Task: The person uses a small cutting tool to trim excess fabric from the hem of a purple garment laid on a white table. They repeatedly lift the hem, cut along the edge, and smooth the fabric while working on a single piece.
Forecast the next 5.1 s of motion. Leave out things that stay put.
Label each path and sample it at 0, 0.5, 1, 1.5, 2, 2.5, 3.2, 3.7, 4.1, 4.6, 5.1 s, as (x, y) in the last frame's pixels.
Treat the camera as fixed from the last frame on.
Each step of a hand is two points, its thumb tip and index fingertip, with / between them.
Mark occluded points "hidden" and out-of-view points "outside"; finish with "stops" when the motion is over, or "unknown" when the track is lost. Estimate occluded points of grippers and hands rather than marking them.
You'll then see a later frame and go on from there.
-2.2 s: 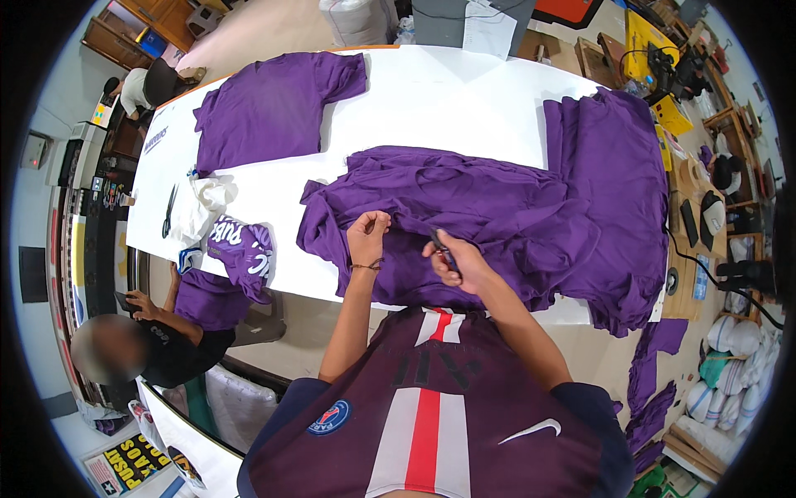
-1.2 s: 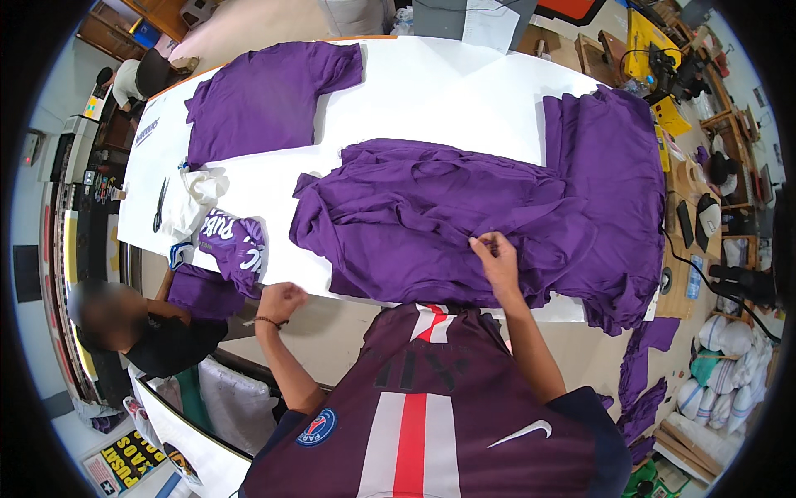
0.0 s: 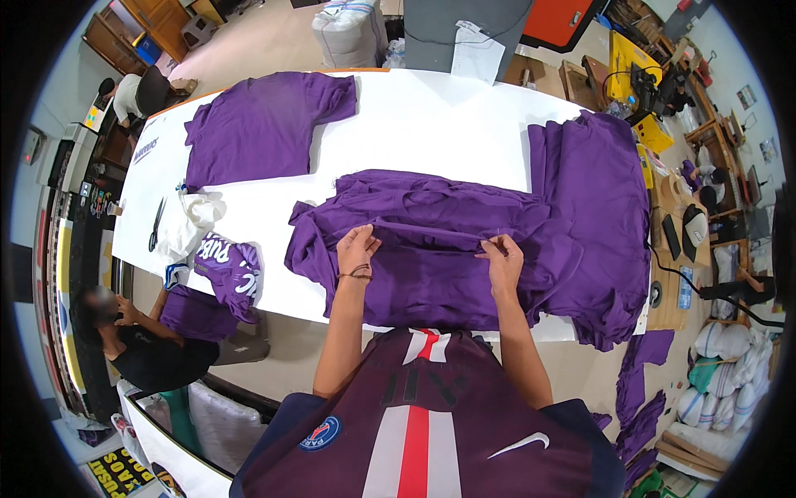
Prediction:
small black thread snips: (495, 247) (498, 251) (503, 253) (508, 233) (493, 290) (496, 274) (503, 317) (509, 275) (501, 233) (472, 202) (482, 291)
left hand: (368, 227)/(369, 228) (367, 233)/(367, 232) (363, 235)/(363, 234) (379, 234)/(379, 227) (378, 286)/(384, 274) (369, 264)/(382, 253) (354, 315)/(363, 310) (366, 304)/(360, 254) (383, 237)/(376, 218) (397, 198)/(395, 188) (392, 298)/(390, 287)
right hand: (485, 240)/(488, 245) (495, 234)/(496, 237) (498, 237)/(498, 240) (485, 242)/(489, 233) (481, 291)/(485, 281) (494, 279)/(492, 264) (502, 321)/(505, 313) (501, 274)/(509, 268) (491, 231)/(496, 232) (472, 207)/(474, 195) (476, 295)/(479, 283)

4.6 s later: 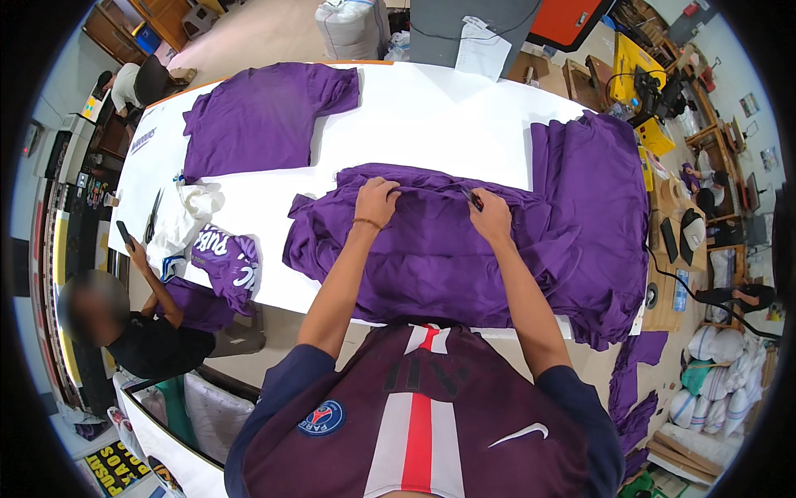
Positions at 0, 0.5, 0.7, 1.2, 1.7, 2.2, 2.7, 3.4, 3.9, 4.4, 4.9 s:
small black thread snips: (474, 199) (481, 288) (465, 273) (435, 276) (404, 283) (490, 270) (495, 267) (487, 292) (476, 293) (473, 290) (472, 279)
left hand: (398, 193)/(397, 183) (391, 293)/(390, 282) (396, 286)/(397, 274) (394, 275)/(393, 274) (392, 272)/(389, 272) (313, 332)/(309, 330) (427, 296)/(431, 285) (464, 284)/(461, 281) (458, 274)/(458, 274) (458, 276)/(458, 278) (312, 311)/(310, 312)
right hand: (473, 204)/(475, 192) (476, 292)/(478, 280) (456, 277)/(461, 267) (429, 282)/(434, 274) (406, 289)/(410, 282) (476, 267)/(479, 267) (485, 265)/(485, 268) (479, 296)/(486, 292) (472, 300)/(480, 291) (473, 296)/(481, 291) (469, 280)/(472, 270)

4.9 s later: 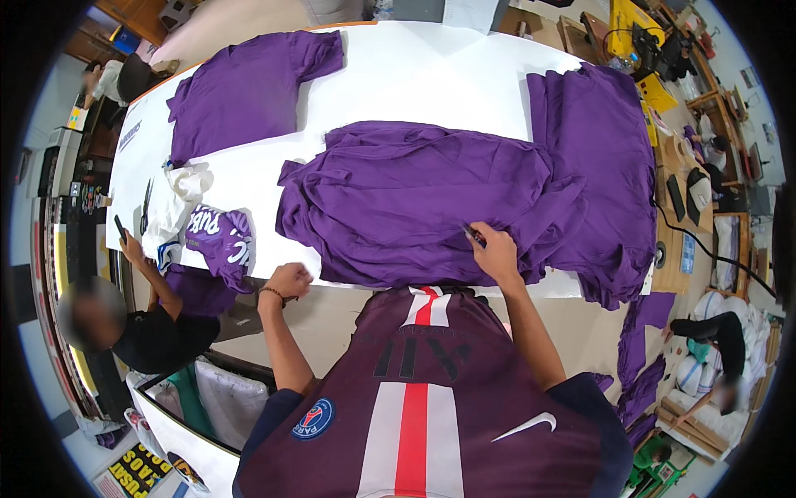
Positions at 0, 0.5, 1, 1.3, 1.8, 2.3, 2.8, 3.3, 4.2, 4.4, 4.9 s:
small black thread snips: (475, 235) (475, 202) (482, 199) (480, 199) (503, 187) (502, 187) (492, 190) (421, 204) (416, 215) (417, 216) (443, 210)
left hand: (310, 281)/(309, 281) (402, 230)/(387, 212) (383, 198)/(379, 195) (363, 196)/(367, 197) (385, 210)/(387, 212) (371, 194)/(373, 197) (367, 196)/(367, 199) (373, 201)/(375, 206) (390, 216)/(395, 217) (389, 215)/(392, 219) (387, 216)/(385, 208)
right hand: (472, 236)/(474, 226) (469, 204)/(481, 205) (479, 204)/(485, 197) (479, 201)/(484, 195) (492, 187)/(493, 189) (498, 189)/(495, 190) (476, 195)/(470, 199) (409, 216)/(405, 209) (403, 222)/(405, 228) (405, 223)/(403, 226) (428, 218)/(422, 218)

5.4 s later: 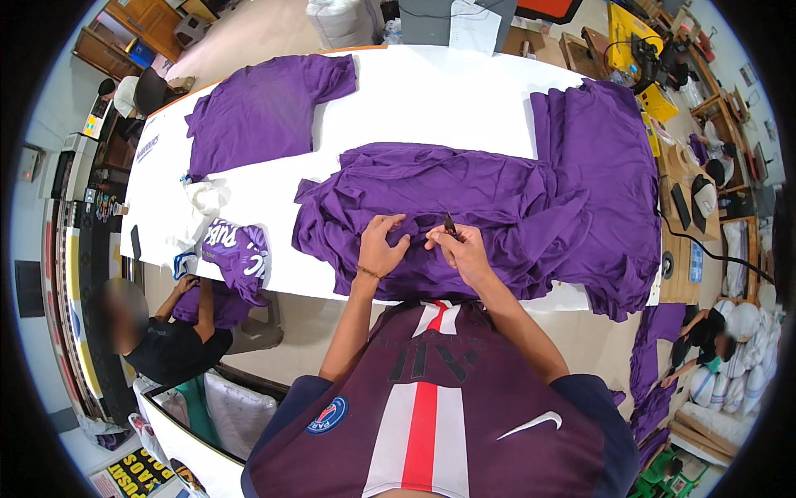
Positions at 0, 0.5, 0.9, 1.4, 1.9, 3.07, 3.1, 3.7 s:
small black thread snips: (450, 227) (454, 231) (454, 236) (437, 248) (416, 238) (456, 201) (467, 200) (474, 214)
left hand: (406, 236)/(404, 218) (407, 238)/(407, 224) (416, 237)/(419, 225) (399, 222)/(394, 217) (399, 219)/(395, 213) (406, 235)/(398, 216) (408, 232)/(401, 214) (443, 245)/(442, 231)
right hand: (436, 235)/(430, 235) (442, 240)/(437, 241) (443, 244)/(438, 246) (425, 243)/(429, 254) (406, 237)/(419, 243) (443, 198)/(437, 206) (453, 196)/(446, 205) (467, 215)/(475, 205)

